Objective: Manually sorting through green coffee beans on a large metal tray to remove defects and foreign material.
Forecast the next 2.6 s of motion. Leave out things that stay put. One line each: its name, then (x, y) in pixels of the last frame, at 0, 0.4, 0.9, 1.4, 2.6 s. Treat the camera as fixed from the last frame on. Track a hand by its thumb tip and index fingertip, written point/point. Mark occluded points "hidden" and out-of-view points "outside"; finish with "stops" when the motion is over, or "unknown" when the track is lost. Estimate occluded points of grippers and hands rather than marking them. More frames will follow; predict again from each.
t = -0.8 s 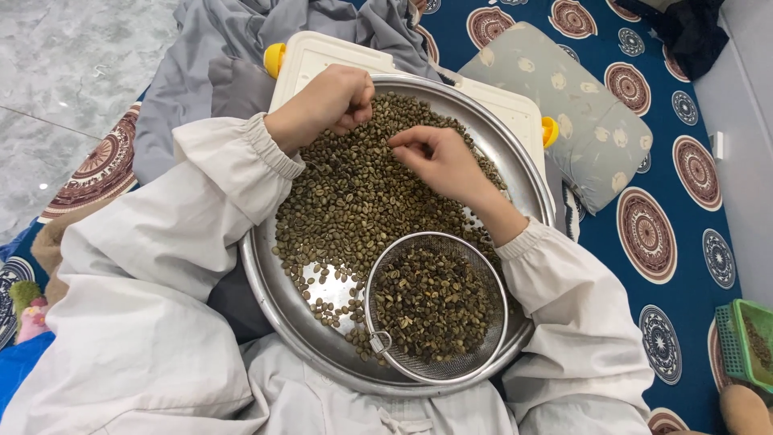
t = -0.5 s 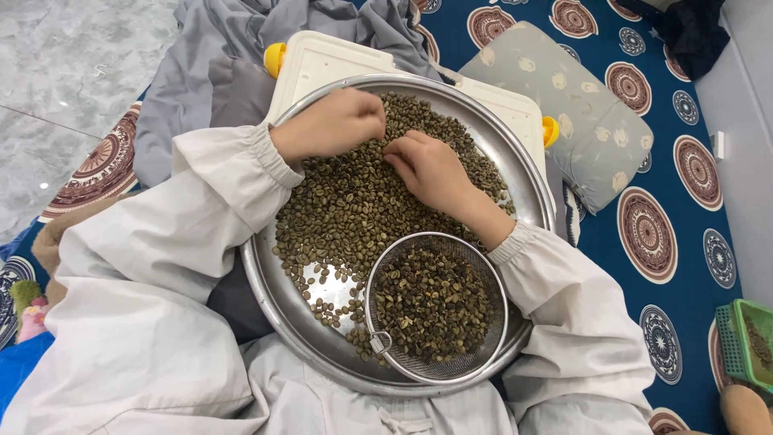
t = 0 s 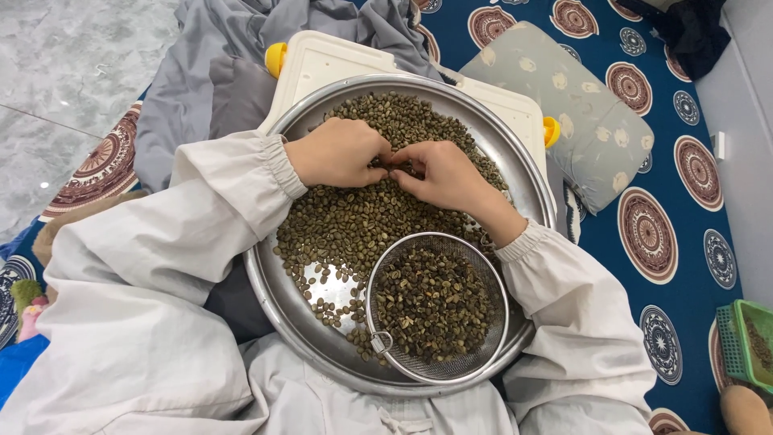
left hand: (379, 168)/(379, 165) (383, 161)/(385, 157) (372, 110)/(372, 119) (374, 122)/(382, 136) (382, 166)/(384, 163)
right hand: (400, 172)/(392, 164) (399, 166)/(396, 162) (418, 138)/(408, 143) (395, 164)/(391, 160) (406, 172)/(399, 167)

